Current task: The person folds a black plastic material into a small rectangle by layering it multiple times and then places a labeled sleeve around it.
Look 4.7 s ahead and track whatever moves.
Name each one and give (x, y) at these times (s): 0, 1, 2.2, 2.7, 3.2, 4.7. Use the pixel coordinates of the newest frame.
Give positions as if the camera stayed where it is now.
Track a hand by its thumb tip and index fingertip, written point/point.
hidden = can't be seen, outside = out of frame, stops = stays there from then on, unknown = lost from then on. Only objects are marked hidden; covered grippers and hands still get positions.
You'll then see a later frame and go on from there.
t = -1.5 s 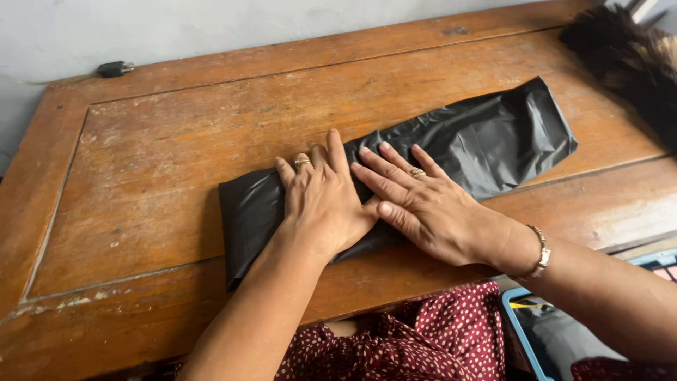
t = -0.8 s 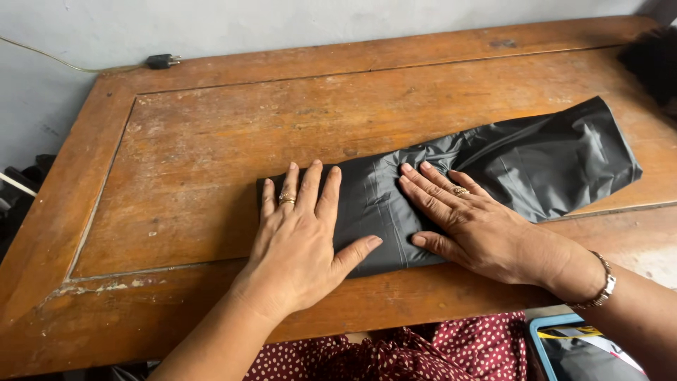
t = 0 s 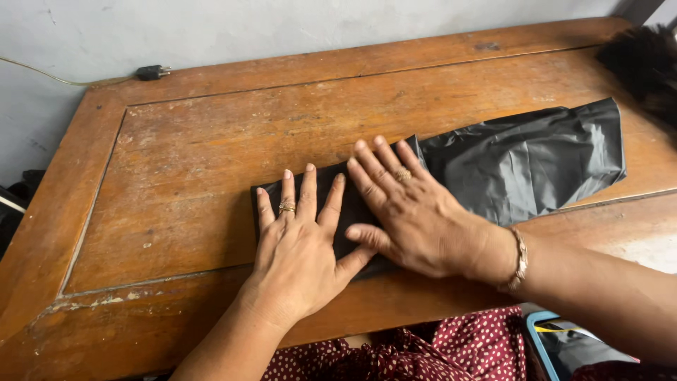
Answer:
left hand: (372, 249)/(338, 178) (382, 245)/(329, 176) (442, 223)/(401, 131) (447, 231)/(399, 147) (456, 227)/(406, 153) (457, 222)/(418, 146)
right hand: (349, 241)/(344, 166) (359, 225)/(355, 165) (380, 212)/(357, 172) (450, 168)/(435, 134) (454, 180)/(453, 132) (672, 193)/(636, 188)

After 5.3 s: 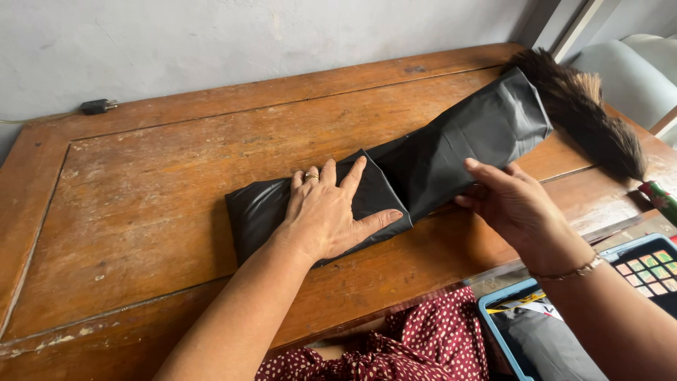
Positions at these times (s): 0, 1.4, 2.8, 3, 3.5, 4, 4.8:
black plastic sheet: (394, 185) (338, 182) (388, 196) (388, 194) (386, 192) (385, 200) (363, 210)
left hand: (398, 212)/(362, 157) (401, 222)/(364, 167) (394, 232)/(379, 171) (395, 231)/(379, 170) (394, 228)/(377, 168) (387, 206)/(374, 178) (442, 191)/(400, 191)
right hand: (469, 164)/(476, 161) (394, 189)/(382, 143) (473, 176)/(446, 146) (473, 172)/(454, 161) (457, 164)/(459, 154) (458, 170)/(483, 156) (519, 209)/(494, 199)

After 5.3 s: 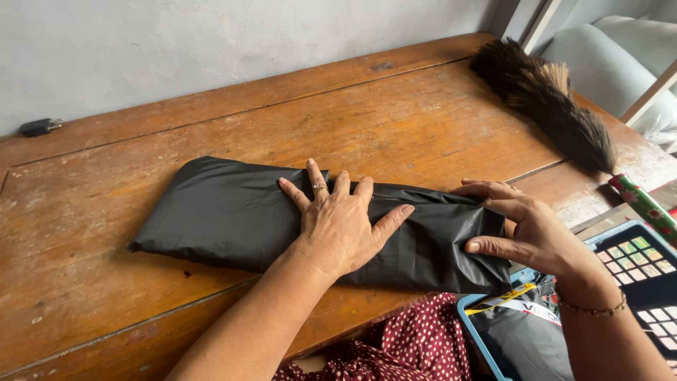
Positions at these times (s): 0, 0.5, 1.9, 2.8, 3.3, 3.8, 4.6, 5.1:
black plastic sheet: (323, 225) (321, 226) (332, 238) (328, 239) (327, 232) (346, 253) (355, 260) (357, 264)
left hand: (410, 206)/(369, 190) (405, 214)/(376, 203) (399, 220)/(377, 216) (394, 286)/(390, 252) (425, 287)/(399, 221) (365, 266)/(397, 233) (365, 286)/(364, 248) (373, 301)/(364, 277)
right hand: (470, 249)/(459, 214) (466, 217)/(458, 210) (483, 264)/(489, 224) (433, 360)/(388, 343) (431, 337)/(412, 334) (435, 336)/(431, 330) (433, 324)/(417, 312) unknown

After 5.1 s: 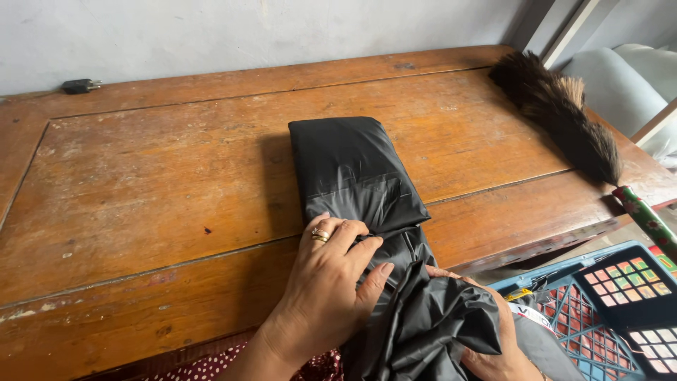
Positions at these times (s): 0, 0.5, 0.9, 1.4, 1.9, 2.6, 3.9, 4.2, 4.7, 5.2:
black plastic sheet: (376, 233) (375, 225) (366, 219) (364, 215) (365, 217) (367, 219) (363, 221) (364, 223) (365, 223) (371, 223)
left hand: (389, 266)/(381, 247) (382, 283)/(379, 249) (392, 286)/(385, 242) (332, 289)/(370, 262) (377, 274)/(354, 218) (347, 239)/(353, 241) (361, 243)/(359, 228) (358, 242)/(357, 225) (349, 224)/(355, 250) (351, 225)/(346, 255)

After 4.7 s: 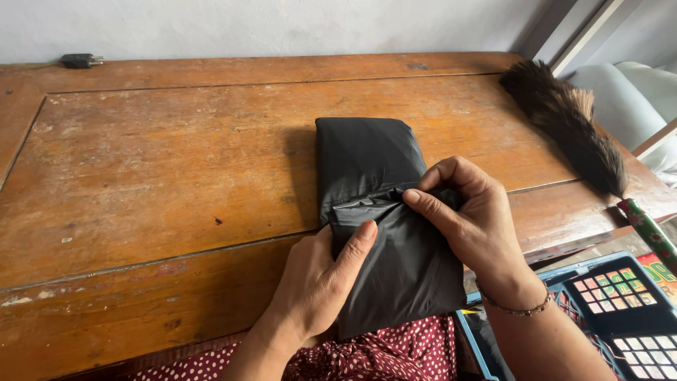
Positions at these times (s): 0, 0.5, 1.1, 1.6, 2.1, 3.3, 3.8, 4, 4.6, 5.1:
black plastic sheet: (383, 224) (387, 225) (388, 222) (386, 218) (390, 218) (389, 211) (404, 257) (405, 256) (410, 256) (406, 259)
left hand: (369, 225)/(369, 252) (368, 226)/(360, 257) (364, 216)/(335, 211) (353, 201)/(332, 201) (393, 262)/(400, 223) (387, 284)/(381, 211) (408, 367)/(392, 276) (422, 364)/(399, 274) (398, 337)/(394, 266) (348, 362)/(373, 272)
right hand: (405, 193)/(425, 197) (408, 192)/(420, 194) (400, 194)/(411, 197) (399, 197)/(407, 193) (397, 197)/(409, 202) (464, 271)/(430, 208) (462, 379)/(447, 270) (445, 335)/(452, 270) (461, 285)/(437, 262) (458, 287)/(436, 277)

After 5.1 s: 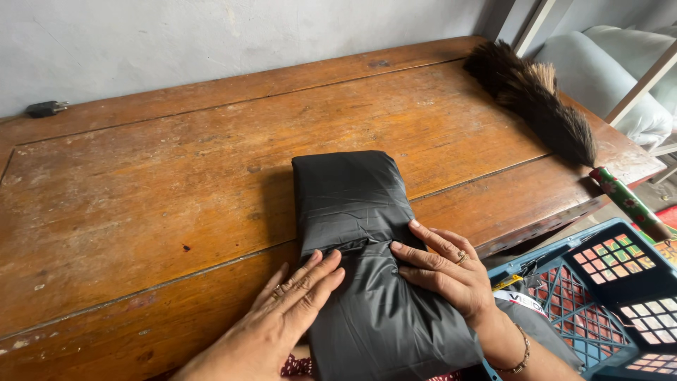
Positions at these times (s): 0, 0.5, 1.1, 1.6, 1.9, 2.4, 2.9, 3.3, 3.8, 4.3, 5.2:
black plastic sheet: (370, 259) (379, 264) (395, 282) (392, 253) (380, 233) (372, 228) (372, 249) (350, 229) (331, 223) (327, 223) (322, 228)
left hand: (328, 368)/(340, 276) (368, 341)/(349, 291) outside/(385, 292) (386, 314)/(364, 273) (355, 271)/(319, 240) (355, 265)/(329, 267) (339, 303)/(343, 308) (353, 294)/(311, 254) (320, 259)/(274, 233) (308, 250)/(274, 235) (285, 228)/(235, 205)
right hand: (419, 281)/(400, 273) (424, 297)/(413, 284) (453, 318)/(431, 304) (444, 301)/(428, 261) (410, 250)/(414, 232) (416, 225)/(412, 219) (453, 285)/(457, 219) (409, 222)/(437, 160) (349, 181)/(361, 170) (315, 170)/(308, 164) (277, 163)/(313, 179)

